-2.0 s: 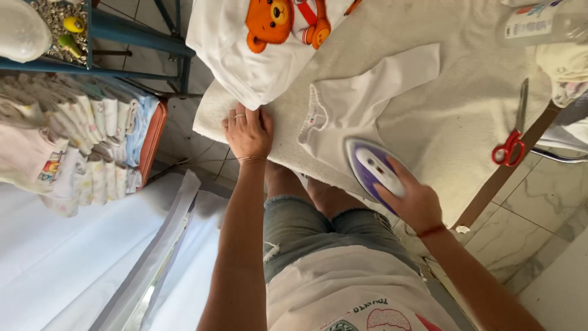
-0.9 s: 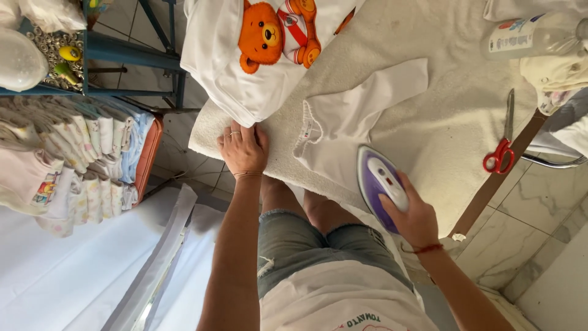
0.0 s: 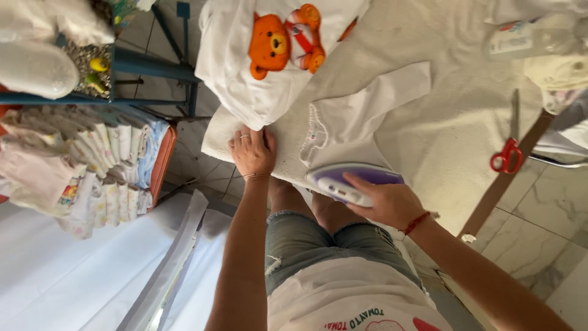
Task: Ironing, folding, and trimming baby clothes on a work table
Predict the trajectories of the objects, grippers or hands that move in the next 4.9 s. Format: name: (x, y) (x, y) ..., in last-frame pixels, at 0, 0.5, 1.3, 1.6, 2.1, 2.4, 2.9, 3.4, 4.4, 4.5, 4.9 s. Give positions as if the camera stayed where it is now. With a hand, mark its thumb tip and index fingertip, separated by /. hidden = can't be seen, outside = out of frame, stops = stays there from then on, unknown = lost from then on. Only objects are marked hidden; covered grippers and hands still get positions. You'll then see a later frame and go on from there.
purple and white iron: (354, 183) (453, 198) (476, 179) (476, 179) (476, 179) (476, 179) (476, 179) (476, 179) (396, 175) (416, 183) (372, 167)
white baby pants: (349, 125) (364, 132) (410, 244) (367, 148) (361, 148) (359, 161) (368, 169) (369, 166) (328, 149) stops
left hand: (265, 132)/(259, 135) (329, 122)/(315, 127) (374, 264)/(372, 252) (322, 145)/(324, 106) (334, 178)/(349, 137) (330, 196)/(352, 153) (348, 201)/(372, 159) (392, 218)/(419, 181) (306, 135)/(293, 131) stops
right hand: (351, 203)/(343, 175) (470, 202)/(483, 185) (438, 227)/(431, 217) (435, 193)/(436, 182) (418, 159)/(421, 158) (414, 189)/(425, 181) (413, 193)/(434, 172) (441, 196)/(446, 182) (390, 197)/(377, 169) (407, 202)/(397, 176) (358, 180)/(357, 150)

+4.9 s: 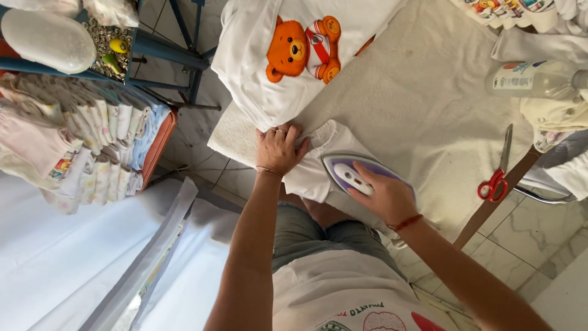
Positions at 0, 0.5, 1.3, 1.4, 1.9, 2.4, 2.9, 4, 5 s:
purple and white iron: (366, 178) (360, 173) (368, 175) (356, 170) (355, 148) (356, 148) (414, 205) (455, 185) (455, 185)
white baby pants: (323, 161) (323, 161) (323, 161) (323, 161) (323, 161) (323, 161) (323, 161) (418, 238) (324, 162)
left hand: (306, 139)/(297, 131) (306, 137)/(297, 131) (306, 138)/(297, 130) (306, 136)/(297, 128) (306, 135)/(294, 129) (306, 136)/(295, 129) (304, 136)/(296, 129) (436, 286)/(453, 230) (279, 171)/(257, 149)
right hand: (352, 190)/(355, 161) (348, 186)/(353, 158) (362, 163)/(380, 148) (357, 149)/(372, 137) (354, 123)/(373, 113) (349, 127)/(369, 116) (412, 188)/(429, 180) (398, 245)/(412, 188) (366, 180)/(373, 163)

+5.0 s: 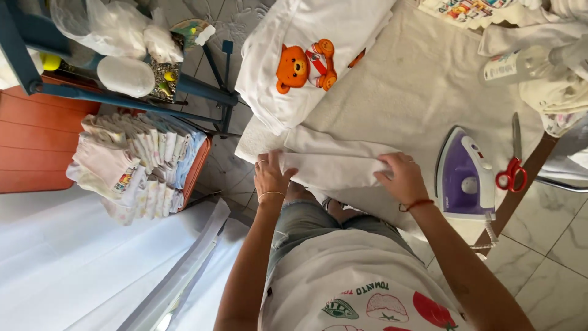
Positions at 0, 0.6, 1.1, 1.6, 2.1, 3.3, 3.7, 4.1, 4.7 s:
white baby pants: (335, 160) (340, 157) (339, 164) (334, 160) (332, 159) (341, 163) (320, 162) (360, 162) (366, 161)
left hand: (298, 171)/(278, 154) (296, 146)/(286, 144) (303, 159)/(291, 159) (287, 159)/(277, 162) (337, 191)/(330, 181) (313, 155)/(303, 132) (294, 159)/(285, 149) (335, 170)/(324, 168) (369, 169)/(366, 142)
right hand: (375, 174)/(380, 158) (383, 159)/(390, 146) (385, 160)/(396, 155) (381, 160)/(392, 153) (379, 151)/(385, 144) (366, 181)/(387, 152) (326, 180)/(320, 154) (348, 179)/(340, 149) (380, 155)/(391, 147)

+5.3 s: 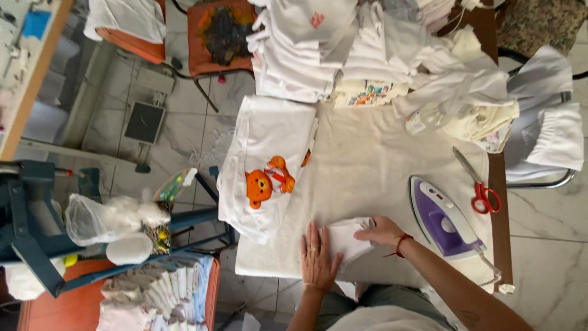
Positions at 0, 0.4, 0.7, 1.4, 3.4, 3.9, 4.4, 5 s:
white baby pants: (347, 238) (348, 235) (370, 201) (389, 40) (389, 40) (389, 40) hidden hidden
white cuffed baby pants: hidden hidden hidden hidden outside (450, 261) (404, 271) (421, 269)
clear spray bottle: (429, 118) (429, 118) (429, 118) hidden (400, 120) (409, 128) stops
left hand: (342, 252)/(324, 227) (339, 253)/(324, 227) (334, 252)/(322, 228) (336, 250)/(326, 226) (390, 170)/(395, 146) (465, 280)/(452, 274) (403, 266)/(398, 262) (434, 270)/(420, 267)
right hand: (355, 236)/(370, 234) (354, 232)/(366, 230) (378, 195)/(377, 182) (395, 79)/(399, 53) outside (470, 283)/(475, 254) (441, 290)/(439, 282) (440, 288)/(442, 294)

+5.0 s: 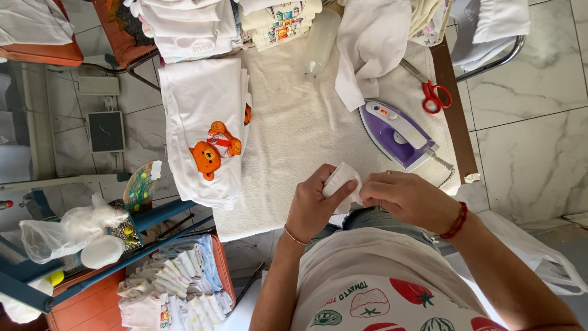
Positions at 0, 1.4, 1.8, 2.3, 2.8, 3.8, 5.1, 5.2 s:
white cuffed baby pants: (344, 186) (332, 171) (324, 173) (319, 174) (323, 174) (319, 186) (300, 165) (300, 164)
left hand: (353, 182)/(343, 184) (345, 185)/(330, 190) (339, 183)/(322, 186) (334, 186)/(317, 191) (339, 191)/(321, 193) (276, 193)/(260, 174) (277, 194)/(272, 191) (277, 192)/(271, 188)
right hand: (366, 197)/(366, 203) (349, 180)/(346, 178) (352, 182)/(347, 180) (345, 180)/(344, 179) (421, 138)/(421, 137) (443, 191)/(434, 187) (376, 189)/(374, 177) (380, 191)/(378, 175)

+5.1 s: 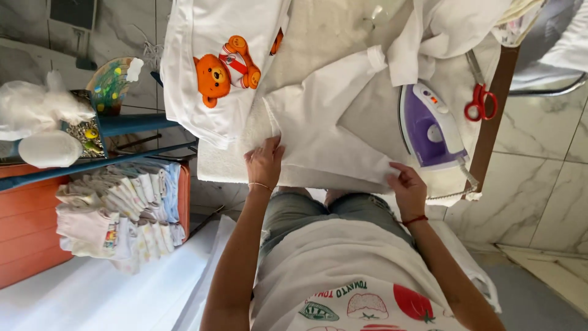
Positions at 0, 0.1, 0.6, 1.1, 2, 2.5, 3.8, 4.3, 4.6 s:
purple and white iron: (432, 127) (432, 127) (432, 127) (397, 173) (357, 160) (325, 163) (368, 172) (325, 163) (356, 170)
white cuffed baby pants: (320, 124) (320, 124) (322, 130) (309, 129) (301, 125) (305, 116) (312, 122) (316, 117) (319, 117)
left hand: (282, 148)/(277, 142) (283, 146)/(278, 139) (369, 202)/(377, 171) (288, 158)/(279, 154) (274, 145)/(268, 143) (270, 144)/(266, 142) (270, 142)/(267, 142) (273, 131)/(269, 133) (288, 105)/(277, 112)
right hand: (389, 177)/(392, 164) (391, 181)/(397, 164) (449, 162)/(459, 152) (390, 184)/(395, 154) (342, 179)/(348, 153) (311, 179)/(305, 153) (357, 180)/(370, 155) (316, 179)/(312, 150) (349, 181)/(354, 154)

